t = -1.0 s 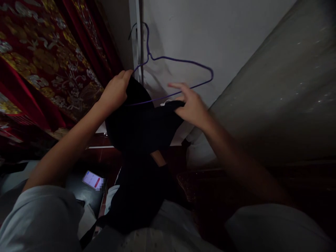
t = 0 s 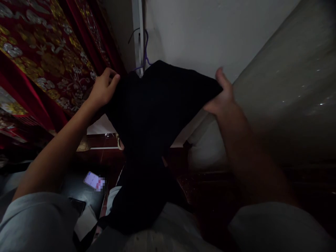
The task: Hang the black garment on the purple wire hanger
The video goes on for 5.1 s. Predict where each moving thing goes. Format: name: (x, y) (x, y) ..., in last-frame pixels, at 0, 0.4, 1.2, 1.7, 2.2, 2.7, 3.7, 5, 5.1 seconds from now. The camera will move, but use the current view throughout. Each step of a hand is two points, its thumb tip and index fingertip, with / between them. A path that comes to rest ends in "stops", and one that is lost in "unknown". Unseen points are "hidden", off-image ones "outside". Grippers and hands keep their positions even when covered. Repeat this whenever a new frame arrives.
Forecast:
black garment: (150, 126) (164, 104) (139, 146) (147, 127) (149, 132) (149, 128) (147, 132) (149, 127) (148, 126)
purple wire hanger: (144, 63) (164, 18) (118, 87) (134, 59) (148, 67) (142, 74) stops
left hand: (119, 74)/(119, 77) (128, 49)/(132, 48) (109, 85)/(112, 86) (135, 114)/(137, 94) (144, 122)/(148, 112) (145, 137)/(145, 136) (145, 143)/(150, 144) (149, 146)/(149, 148) (150, 146)/(150, 147)
right hand: (206, 65)/(186, 84) (251, 36)/(224, 59) (171, 88)/(174, 96) (200, 42)/(192, 57) (215, 71)/(201, 77) (205, 92)/(207, 84) (149, 144)/(155, 137) (152, 146)/(154, 139) (151, 146)/(154, 140)

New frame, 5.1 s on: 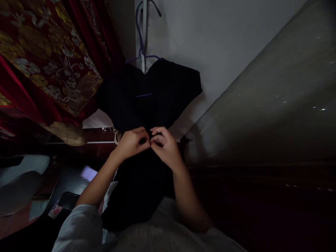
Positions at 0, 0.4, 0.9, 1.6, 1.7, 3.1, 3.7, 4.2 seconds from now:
left hand: (148, 142)/(148, 143) (145, 142)/(146, 145) (146, 143)/(147, 146) (146, 141)/(146, 143) (146, 141)/(146, 143) (144, 142)/(142, 144) stops

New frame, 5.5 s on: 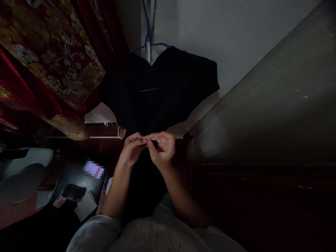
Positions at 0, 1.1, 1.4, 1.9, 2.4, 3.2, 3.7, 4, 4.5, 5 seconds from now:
black garment: (150, 116) (150, 117) (150, 118) (148, 118) (135, 119) (137, 127) (148, 146) (147, 166) (149, 168) (139, 148)
left hand: (147, 141)/(141, 141) (152, 140)/(151, 139) (151, 142)/(147, 131) (147, 141)/(140, 130) (154, 141)/(157, 128) unknown
right hand: (148, 140)/(156, 136) (152, 136)/(152, 139) (152, 137)/(151, 140) (148, 137)/(149, 144) (163, 42)/(158, 63) (148, 105)/(151, 113) (186, 122)/(183, 127) (148, 130)/(145, 122) (168, 137)/(158, 130) (170, 72)/(168, 72)

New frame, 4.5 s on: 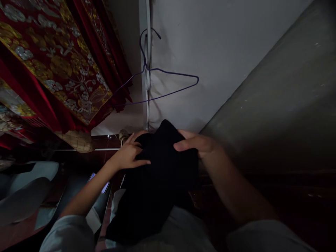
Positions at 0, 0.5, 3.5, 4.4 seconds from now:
black garment: (155, 178) (144, 159) (138, 180) (154, 135)
purple wire hanger: (148, 80) (148, 80) (144, 114) (159, 69)
left hand: (147, 160)/(140, 158) (126, 134)/(115, 141) (153, 118)/(155, 109) (150, 133)/(150, 124)
right hand: (169, 148)/(160, 141) (169, 91)/(167, 91) (150, 129)/(151, 108) (180, 101)/(193, 69)

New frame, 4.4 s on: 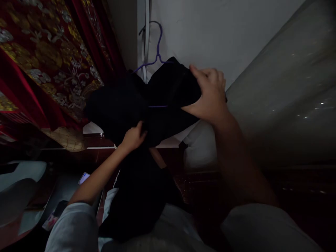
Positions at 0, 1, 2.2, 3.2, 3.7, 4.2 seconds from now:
black garment: (150, 133) (146, 128) (142, 128) (147, 143) (138, 138) (146, 143)
left hand: (146, 132)/(145, 122) (151, 144)/(129, 129) (149, 147)/(150, 142) (159, 89)/(160, 86) (92, 74)/(96, 80) unknown
right hand: (177, 100)/(190, 68) (152, 143)/(156, 144) (151, 144)/(148, 149) (164, 78)/(164, 92) (150, 111)/(150, 116) (155, 134)/(157, 140)

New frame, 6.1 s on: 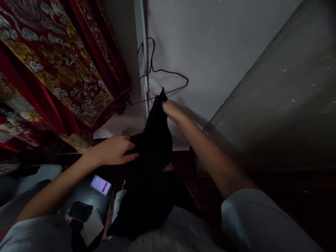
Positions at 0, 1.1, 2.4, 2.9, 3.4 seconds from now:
black garment: (147, 172) (148, 155) (154, 141) (155, 137) (158, 132)
purple wire hanger: (151, 80) (166, 81) (147, 77) (148, 75) (155, 46)
left hand: (138, 156)/(127, 157) (112, 113)/(110, 119) (121, 85)/(121, 90) (117, 90)/(117, 98) (111, 69)/(119, 70)
right hand: (156, 96)/(156, 100) (179, 104)/(186, 108) unknown

